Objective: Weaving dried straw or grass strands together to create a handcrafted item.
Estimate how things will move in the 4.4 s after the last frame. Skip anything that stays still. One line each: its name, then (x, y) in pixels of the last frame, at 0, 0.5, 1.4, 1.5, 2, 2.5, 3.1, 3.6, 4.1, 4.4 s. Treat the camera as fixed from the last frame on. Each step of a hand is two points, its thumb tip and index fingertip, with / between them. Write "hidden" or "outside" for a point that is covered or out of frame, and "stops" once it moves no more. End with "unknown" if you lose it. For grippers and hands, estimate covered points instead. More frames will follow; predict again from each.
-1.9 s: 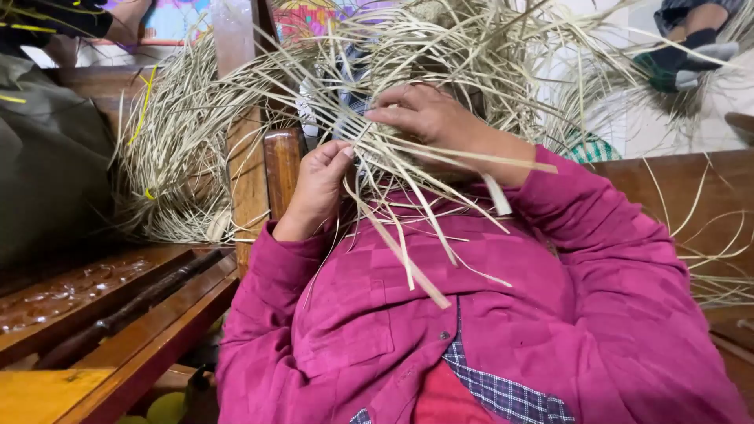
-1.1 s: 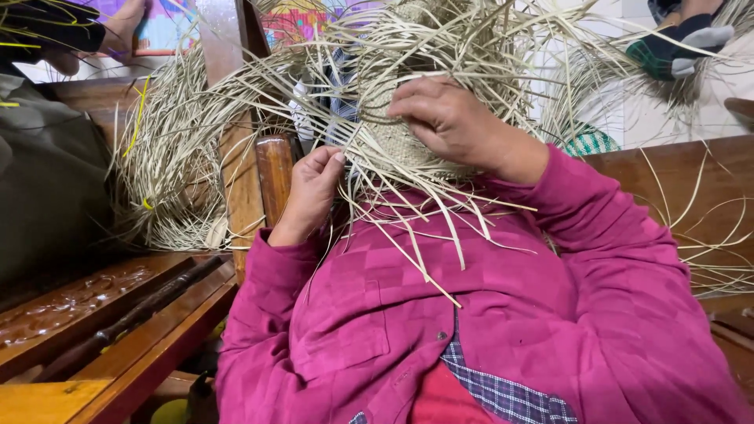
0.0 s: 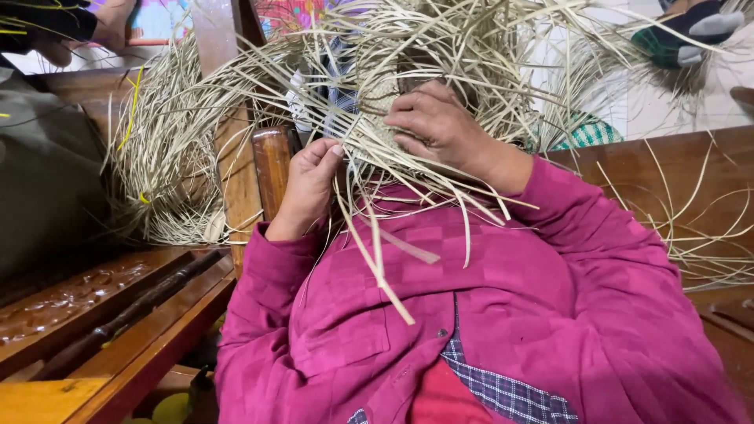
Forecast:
right hand: (395, 136)/(384, 121) (394, 143)/(388, 123) (336, 132)/(322, 110) (362, 121)/(341, 110) (389, 146)/(372, 107) (397, 120)/(387, 95) (399, 61)/(394, 58) (382, 142)/(347, 108) (354, 140)/(323, 125) (358, 154)/(339, 150)

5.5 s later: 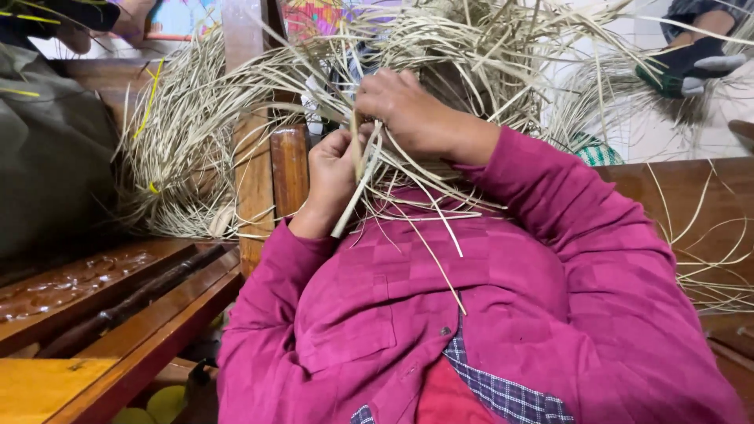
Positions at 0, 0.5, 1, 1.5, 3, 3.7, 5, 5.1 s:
partly woven straw piece with loose strands: (412, 118) (423, 118) (422, 120) (423, 120) (424, 115) stops
left hand: (366, 136)/(368, 144) (361, 131)/(365, 143) (364, 134)/(361, 129) (368, 125)/(371, 140) (374, 121)/(373, 110) (378, 122)/(383, 128) (383, 128)/(381, 137) (382, 118)/(383, 109)
right hand: (358, 139)/(360, 127) (356, 140)/(357, 131) (369, 128)/(376, 128) (393, 139)/(380, 142) (373, 134)/(376, 121) (368, 129)/(369, 119) (366, 103)/(364, 104) (375, 110)/(376, 102)

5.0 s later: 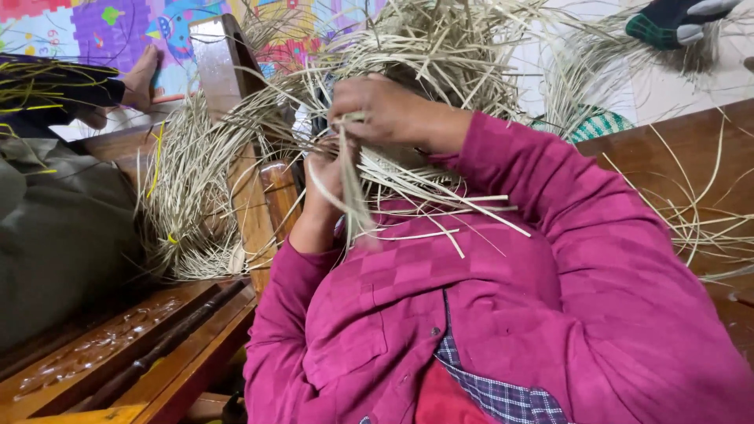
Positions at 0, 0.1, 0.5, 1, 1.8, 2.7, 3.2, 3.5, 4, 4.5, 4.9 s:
left hand: (360, 145)/(360, 154) (354, 138)/(356, 128) (348, 136)/(348, 137) (359, 134)/(364, 135) (352, 134)/(354, 129) (370, 122)/(365, 126) (366, 128)/(363, 129) (358, 149)/(353, 151) (334, 166)/(332, 171) (336, 171)/(337, 174) (339, 166)/(341, 174)
right hand: (336, 127)/(334, 128) (345, 132)/(345, 125) (346, 132)/(343, 125) (347, 139)/(347, 135) (357, 116)/(354, 120) (370, 126)/(357, 128) (355, 118)/(355, 112) (345, 195)/(321, 190) (341, 227)/(331, 228) (344, 239)/(331, 242) (370, 131)/(363, 121)

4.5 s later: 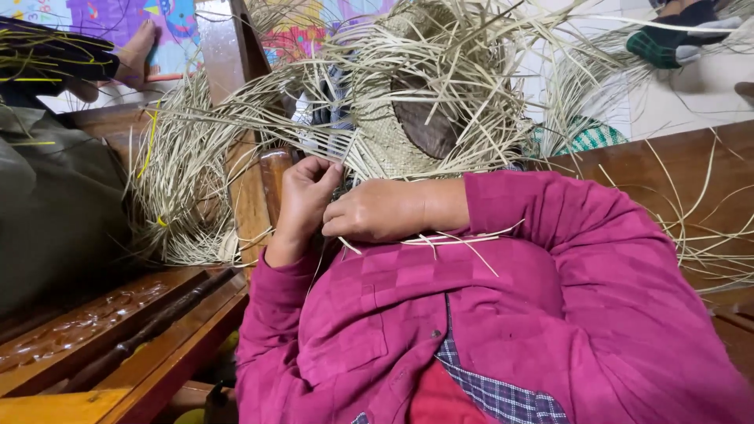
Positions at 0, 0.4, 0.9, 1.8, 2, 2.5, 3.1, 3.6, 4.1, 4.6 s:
left hand: (338, 164)/(338, 167) (341, 159)/(342, 167) (339, 157)/(342, 167) (337, 153)/(343, 154) (338, 154)/(343, 157) (339, 163)/(342, 163) (337, 154)/(343, 156) (339, 154)/(336, 165) (341, 150)/(341, 165) (341, 147)/(342, 160)
right hand: (343, 232)/(330, 235) (376, 126)/(370, 115) (349, 147)/(339, 154) (348, 166)/(347, 161) (344, 159)/(339, 156) (318, 166)/(315, 156) (335, 160)/(334, 151) (330, 156)/(333, 145) (351, 148)/(332, 141) (337, 148)/(335, 140)

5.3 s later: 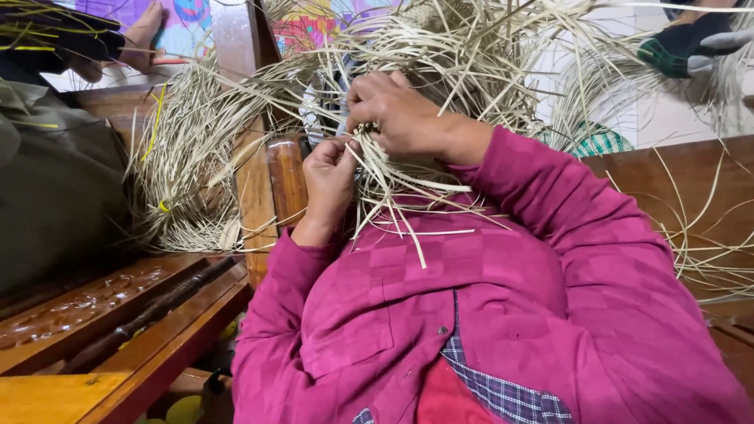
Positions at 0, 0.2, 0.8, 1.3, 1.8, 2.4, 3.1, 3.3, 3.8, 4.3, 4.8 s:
left hand: (354, 142)/(357, 145) (357, 142)/(360, 143) (357, 136)/(356, 142) (363, 139)/(358, 140) (362, 131)/(362, 132) (364, 132)/(361, 132) (361, 134)/(363, 137) (366, 132)/(370, 132) (366, 131)/(365, 132) (370, 122)/(374, 122) (373, 126)/(370, 119)
right hand: (371, 136)/(349, 133) (375, 129)/(352, 133) (363, 142)/(362, 132) (359, 133)/(355, 127) (379, 146)/(367, 144) (362, 138)/(364, 129) (358, 134)/(360, 128) (348, 138)/(343, 116) (362, 127)/(357, 116) (384, 137)/(372, 133) (365, 127)/(364, 119)

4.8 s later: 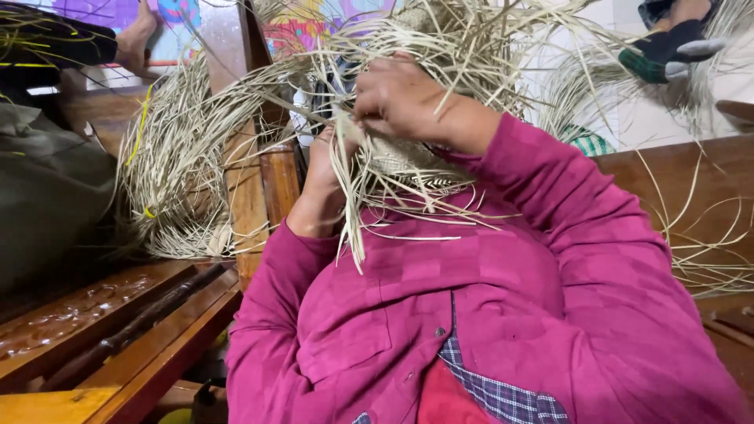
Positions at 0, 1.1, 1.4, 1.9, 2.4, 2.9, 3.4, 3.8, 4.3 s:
left hand: (367, 130)/(363, 122) (362, 124)/(368, 123) (363, 127)/(358, 131) (358, 126)/(359, 129) (362, 117)/(360, 125) (358, 116)/(353, 122) (367, 112)/(365, 125) (370, 113)/(364, 122) (375, 113)/(368, 124)
right hand: (358, 131)/(358, 122) (362, 121)/(366, 113) (362, 113)/(365, 113) (361, 122)/(365, 120) (354, 119)/(352, 114) (353, 118)/(360, 116) (398, 130)/(378, 117) (404, 182)/(388, 175) (412, 179)/(396, 177)

